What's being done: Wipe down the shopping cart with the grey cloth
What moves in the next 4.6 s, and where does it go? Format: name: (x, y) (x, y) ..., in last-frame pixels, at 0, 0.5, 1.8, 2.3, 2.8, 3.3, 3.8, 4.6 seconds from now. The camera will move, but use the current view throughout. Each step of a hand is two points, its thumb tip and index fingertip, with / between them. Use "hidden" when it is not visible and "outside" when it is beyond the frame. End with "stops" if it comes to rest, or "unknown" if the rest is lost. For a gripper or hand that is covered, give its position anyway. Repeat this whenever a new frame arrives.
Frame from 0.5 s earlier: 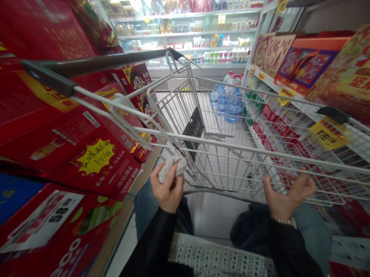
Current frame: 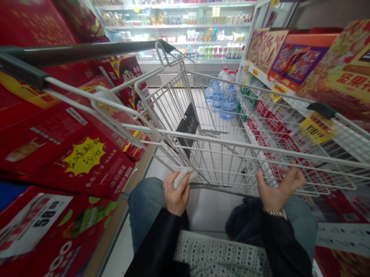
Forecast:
grey cloth: (184, 177) (189, 179) (197, 188) (198, 188) (204, 189) (210, 190) (204, 178) (173, 157)
left hand: (186, 184)/(189, 176) (190, 186)/(194, 179) (196, 191)/(201, 184) (198, 194)/(203, 184) (204, 195)/(209, 186) (207, 194)/(213, 187) (202, 185)/(210, 179) (175, 172)/(176, 164)

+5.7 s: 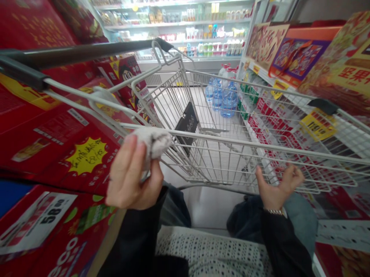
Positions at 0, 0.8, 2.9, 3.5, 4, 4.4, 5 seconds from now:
grey cloth: (150, 146) (124, 129) (184, 182) (187, 181) (173, 160) (165, 145) (236, 174)
metal wire shopping cart: (217, 135) (217, 135) (216, 134) (216, 132) (217, 131) (218, 125) (210, 123)
left hand: (158, 159)/(148, 144) (134, 144)/(109, 121) (181, 187)/(186, 181) (185, 188)/(189, 181) (174, 164)/(170, 161) (167, 148)/(162, 142) (233, 181)/(235, 172)
right hand: (255, 169)/(287, 161) (256, 170)/(288, 162) (254, 168)/(282, 160) (253, 167)/(282, 159) (247, 166)/(273, 157) (254, 184)/(261, 168) (292, 173)/(302, 164)

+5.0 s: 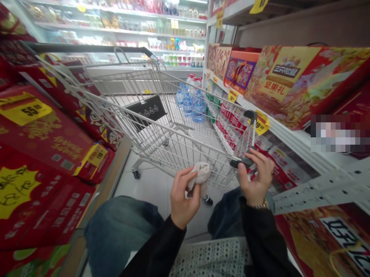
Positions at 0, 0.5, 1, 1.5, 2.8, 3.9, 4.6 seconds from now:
grey cloth: (199, 177) (168, 183) (145, 183) (93, 186) (188, 168) (159, 163) (158, 166)
metal wire shopping cart: (171, 132) (170, 127) (164, 129) (161, 134) (177, 128) (193, 133) (196, 131)
left hand: (197, 184)/(197, 175) (169, 186)/(159, 177) (147, 191)/(136, 177) (105, 198)/(87, 179) (184, 182)/(187, 165) (160, 173)/(157, 157) (163, 175)/(155, 159)
right hand: (241, 166)/(246, 157) (210, 174)/(213, 156) (221, 139)/(222, 135) (203, 157)/(207, 153) (206, 176)/(211, 159) (233, 179)/(233, 170) (233, 177)/(237, 170)

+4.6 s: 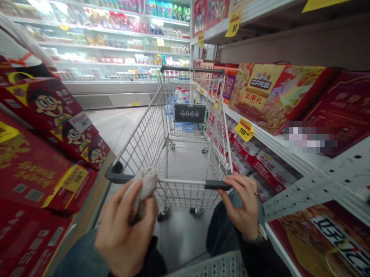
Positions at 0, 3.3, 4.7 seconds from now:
grey cloth: (143, 189) hidden (148, 196)
right hand: (224, 190)/(227, 182) (220, 188)/(226, 180) (240, 189)/(235, 180)

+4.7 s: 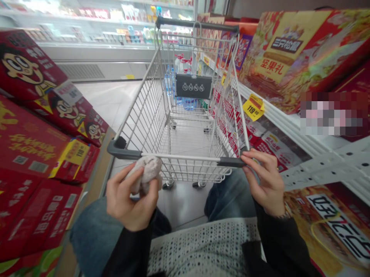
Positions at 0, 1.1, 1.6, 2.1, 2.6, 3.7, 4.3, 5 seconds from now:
grey cloth: (146, 172) (149, 172) (166, 172) (175, 174) (176, 172) (208, 175) (200, 174) (171, 172)
left hand: (157, 178)/(146, 169) (159, 179)/(154, 169) (167, 181)/(167, 171) (174, 182)/(174, 171) (178, 181)/(179, 170) (203, 186)/(210, 174) (197, 184)/(202, 172) (173, 181)/(173, 169)
right hand: (246, 169)/(243, 159) (237, 167)/(241, 157) stops

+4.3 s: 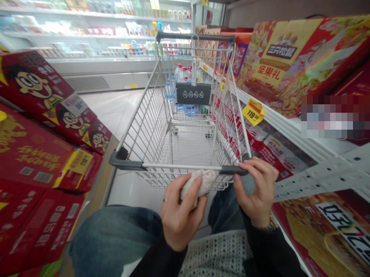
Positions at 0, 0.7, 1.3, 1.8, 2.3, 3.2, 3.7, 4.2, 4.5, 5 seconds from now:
grey cloth: (199, 185) (169, 184) (162, 187) (158, 188) (159, 189) (166, 190) (169, 190) (167, 189) (172, 191) (175, 190)
left hand: (196, 195)/(201, 183) (172, 193)/(170, 181) (164, 195)/(161, 183) (161, 194)/(156, 182) (162, 195)/(156, 184) (169, 197)/(166, 185) (170, 196)/(168, 185) (170, 197)/(166, 185) (174, 196)/(172, 185) (175, 198)/(174, 186)
right hand: (237, 176)/(240, 166) (238, 177)/(240, 166) (236, 177)/(238, 165) (228, 175)/(234, 167) stops

